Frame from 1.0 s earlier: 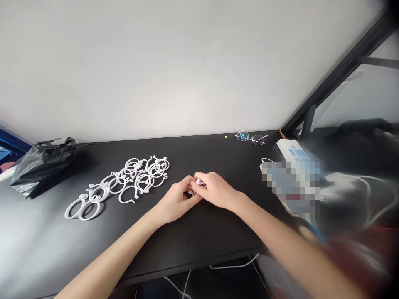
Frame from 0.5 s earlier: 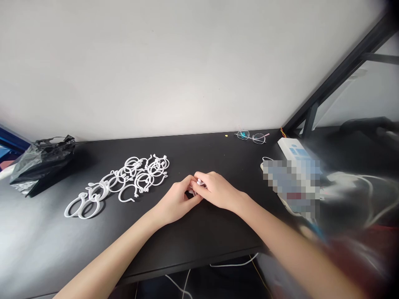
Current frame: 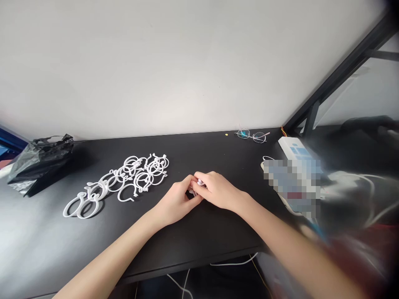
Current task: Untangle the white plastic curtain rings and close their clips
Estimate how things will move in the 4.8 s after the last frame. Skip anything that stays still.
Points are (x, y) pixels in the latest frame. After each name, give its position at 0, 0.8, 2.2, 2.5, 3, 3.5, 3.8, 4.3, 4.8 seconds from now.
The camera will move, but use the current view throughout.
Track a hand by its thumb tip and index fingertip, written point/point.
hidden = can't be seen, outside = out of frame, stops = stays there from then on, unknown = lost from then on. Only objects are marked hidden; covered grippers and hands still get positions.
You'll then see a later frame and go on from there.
small bunch of white curtain rings: (196, 186) (196, 187) (196, 186) (196, 186) (196, 181) (190, 174) (189, 177) (180, 175) (182, 180)
white plastic curtain ring: hidden hidden (217, 204) (221, 210) (221, 210) (221, 210) (221, 210) (221, 210) (198, 175)
left hand: (200, 196)/(200, 192) (200, 195)/(200, 192) (203, 196)/(200, 192) (201, 195)/(199, 193) (200, 188)/(200, 186) (188, 172)/(187, 168) (186, 169)/(193, 165) (177, 161)/(188, 159) (183, 164)/(191, 165)
right hand: (193, 183)/(202, 191) (193, 183)/(202, 191) (193, 182)/(200, 190) (193, 182)/(201, 190) (189, 180)/(194, 184) (191, 175)/(195, 170) (191, 176)/(195, 170) (219, 207)/(214, 200) (199, 170)/(202, 172)

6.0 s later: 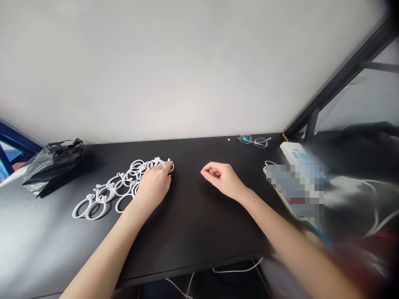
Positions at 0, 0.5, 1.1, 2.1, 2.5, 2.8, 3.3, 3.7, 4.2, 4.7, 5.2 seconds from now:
small bunch of white curtain rings: (160, 164) (164, 163) (184, 179) (184, 172) (190, 179) (195, 186) (195, 186) (194, 185) (193, 186) (194, 192) (196, 197)
white plastic curtain ring: (168, 167) (173, 166) (191, 180) (191, 183) (189, 179) stops
left hand: (168, 174)/(173, 163) (176, 172)/(182, 164) (191, 193)/(200, 188) (196, 186)/(200, 170) (203, 185)/(206, 177) (204, 187)/(212, 179) (199, 182)/(208, 175) (194, 181)/(204, 174) (193, 179)/(204, 174) (198, 181)/(208, 178) (201, 183)/(211, 183)
right hand: (202, 173)/(204, 178) (201, 177)/(203, 182) (203, 185)/(200, 186) (199, 177)/(194, 168) (195, 185)/(191, 178) (196, 189)/(192, 184) (198, 182)/(194, 179) (199, 179)/(195, 176) (196, 180)/(193, 177) (193, 185)/(194, 184) (194, 192)/(193, 189)

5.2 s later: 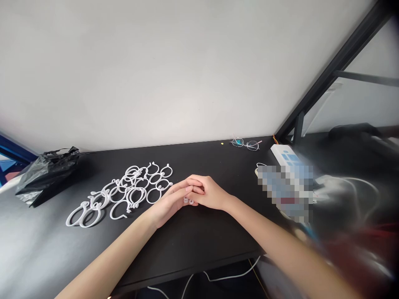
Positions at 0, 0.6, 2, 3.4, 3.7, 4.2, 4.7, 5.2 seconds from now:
small bunch of white curtain rings: (188, 199) (189, 200) (190, 193) stops
left hand: (193, 186)/(203, 185) (194, 186)/(203, 188) (204, 199)/(203, 202) (202, 197)/(206, 197) (201, 190)/(205, 195) (193, 183)/(201, 188) (195, 184)/(203, 191) (201, 191)/(203, 196)
right hand: (187, 195)/(186, 192) (187, 196)/(188, 193) (192, 201)/(186, 195) (187, 203)/(185, 196) (188, 199)/(186, 192) (188, 196)/(185, 188) (189, 197)/(187, 190) (192, 201)/(187, 194)

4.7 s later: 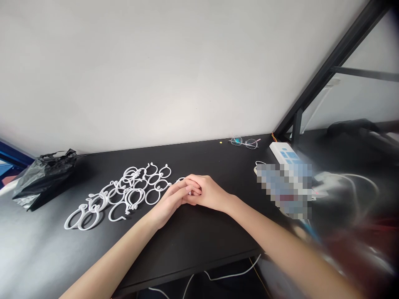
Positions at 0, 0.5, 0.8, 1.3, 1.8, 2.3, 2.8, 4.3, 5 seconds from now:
small bunch of white curtain rings: (190, 193) (188, 192) (187, 195) (184, 188) stops
left hand: (193, 184)/(201, 190) (200, 191)/(202, 196) (202, 197)/(202, 201) (204, 202)/(205, 202) stops
right hand: (188, 197)/(186, 190) (191, 201)/(186, 194) (193, 201)/(186, 195) (192, 200)/(187, 195) (187, 199)/(188, 196) (187, 200)/(190, 197) stops

